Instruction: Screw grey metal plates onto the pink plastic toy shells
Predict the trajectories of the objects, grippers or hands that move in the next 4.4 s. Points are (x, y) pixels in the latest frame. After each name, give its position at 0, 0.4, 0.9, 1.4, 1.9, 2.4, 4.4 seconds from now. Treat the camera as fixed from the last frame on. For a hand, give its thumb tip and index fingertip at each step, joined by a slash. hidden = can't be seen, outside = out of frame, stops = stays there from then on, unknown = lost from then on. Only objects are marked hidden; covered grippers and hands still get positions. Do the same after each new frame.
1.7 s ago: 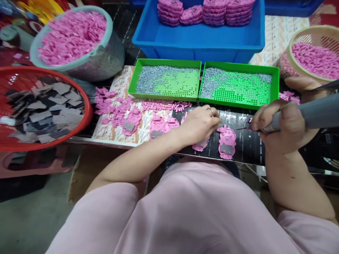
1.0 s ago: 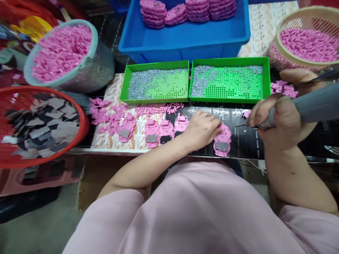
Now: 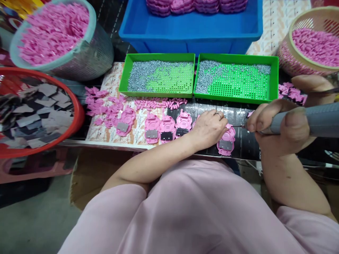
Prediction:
grey electric screwdriver: (307, 121) (299, 125) (300, 114) (323, 113) (328, 114) (307, 118) (200, 72)
left hand: (230, 128)/(221, 125) (228, 126)/(221, 126) (225, 125)/(223, 126) (230, 128)/(225, 126) (229, 127)/(224, 125) (231, 128)/(224, 125) (190, 112)/(191, 103)
right hand: (288, 113)/(299, 87) (270, 122)/(283, 98) (260, 113)/(271, 88) (281, 112)/(294, 79) (288, 111)/(303, 80) (284, 110)/(297, 83) unknown

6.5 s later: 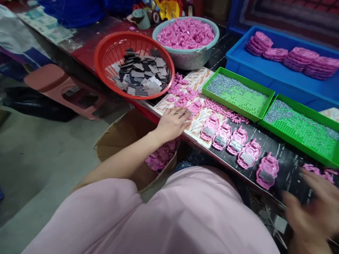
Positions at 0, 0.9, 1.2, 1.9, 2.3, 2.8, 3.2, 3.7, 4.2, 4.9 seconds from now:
pink shell with grey plate: (268, 171) (243, 145) (217, 148) hidden hidden hidden hidden hidden hidden hidden
pink shell with grey plate: (249, 154) (237, 143) (211, 144) hidden hidden hidden hidden hidden hidden hidden
pink shell with black plate: (237, 140) (228, 136) (205, 137) hidden hidden hidden hidden hidden hidden hidden
pink shell with black plate: (222, 135) (222, 132) (199, 135) hidden hidden hidden hidden hidden hidden hidden
pink shell with grey plate: (210, 128) (218, 125) (193, 129) hidden hidden hidden hidden hidden hidden hidden
stack of pink shells: (322, 68) (322, 68) (322, 68) (318, 67) (316, 67) (316, 66) (312, 70) (312, 73) (323, 71) (245, 143)
left hand: (190, 121)/(192, 113) (223, 153)/(231, 132) (196, 150)/(202, 140) (180, 123)/(186, 118) (185, 123)/(190, 115) (183, 125)/(187, 117) (183, 120)/(190, 117) (183, 121)/(191, 117) (185, 119)/(192, 117) (208, 129)/(214, 119)
right hand: (272, 180)/(295, 165) (229, 157)/(239, 137) (212, 155)/(212, 139) (283, 40)/(287, 33) (313, 71)/(321, 63) (310, 71)/(319, 59) (307, 74)/(316, 65) (310, 77)/(318, 71) (311, 75)/(335, 62) (253, 148)/(247, 127)

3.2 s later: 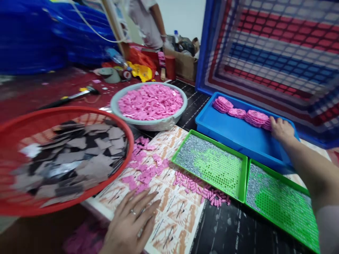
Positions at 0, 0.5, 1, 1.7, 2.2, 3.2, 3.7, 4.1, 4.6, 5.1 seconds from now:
stack of pink shells: (269, 124) (270, 126) (279, 129) outside outside outside outside outside outside outside
left hand: (149, 215)/(159, 204) (148, 216)/(161, 205) (151, 216)/(162, 207) (183, 250)/(192, 223) outside outside/(239, 243) (198, 252)/(219, 236) (194, 226)/(220, 233) outside/(232, 229) outside/(267, 248)
right hand: (267, 128)/(271, 121) (270, 130)/(274, 125) (271, 132)/(284, 123) outside/(239, 250) outside outside/(264, 250) outside/(250, 247) outside/(242, 245) outside/(257, 253) outside

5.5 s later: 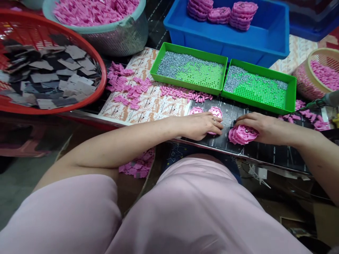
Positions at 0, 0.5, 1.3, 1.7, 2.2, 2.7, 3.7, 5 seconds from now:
stack of pink shells: (243, 134) (254, 139) (256, 140) (241, 134) (257, 141) (278, 151) hidden hidden
pink shell with printed face: (196, 112) (196, 112) (196, 112) (196, 112) (196, 112) (192, 113) (187, 115) (163, 119)
pink shell with printed face: (215, 119) (211, 116) (207, 112) (207, 112) (207, 112) (207, 112) (202, 125) hidden
pink shell with printed face: hidden (231, 130) (235, 132) (222, 123) (220, 127) (220, 128) (216, 128) hidden
pink shell with printed face: hidden hidden hidden hidden hidden (257, 136) (247, 133) hidden
left hand: (208, 132)/(221, 139) (214, 134)/(227, 132) (223, 131)/(244, 132) (217, 130)/(228, 137) (209, 141)/(217, 125) (206, 139)/(212, 120) (204, 140)/(213, 126) (151, 113)/(150, 98)
right hand: (247, 132)/(233, 127) (255, 139)/(246, 129) (265, 137)/(249, 130) (250, 128)/(235, 124) (265, 135)/(249, 132) (286, 147)/(270, 142) (240, 150)/(240, 132) outside

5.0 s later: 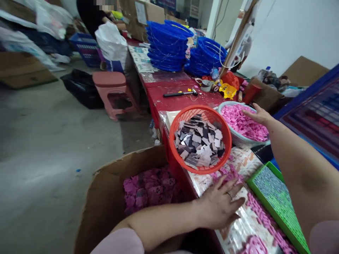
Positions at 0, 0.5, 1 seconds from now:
right hand: (243, 112)/(251, 106) (240, 122)/(245, 114) (238, 120)/(242, 115)

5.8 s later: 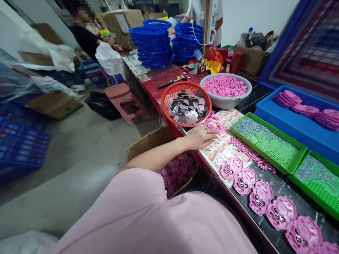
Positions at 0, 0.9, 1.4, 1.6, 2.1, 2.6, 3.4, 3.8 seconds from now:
bunch of grey metal plates: hidden (194, 91) (224, 140) (229, 149) (239, 172) (229, 167) (212, 170) (215, 165)
dark grey metal plate: hidden hidden (231, 148) (242, 159) (248, 177) (243, 177) (224, 176) (231, 169)
left hand: (214, 140)/(218, 139) (195, 93)/(194, 93) (234, 145)/(232, 145) (239, 152)/(235, 154) (247, 175)/(244, 177) (245, 179)/(234, 183) (224, 177)/(218, 183) (220, 166)/(214, 172)

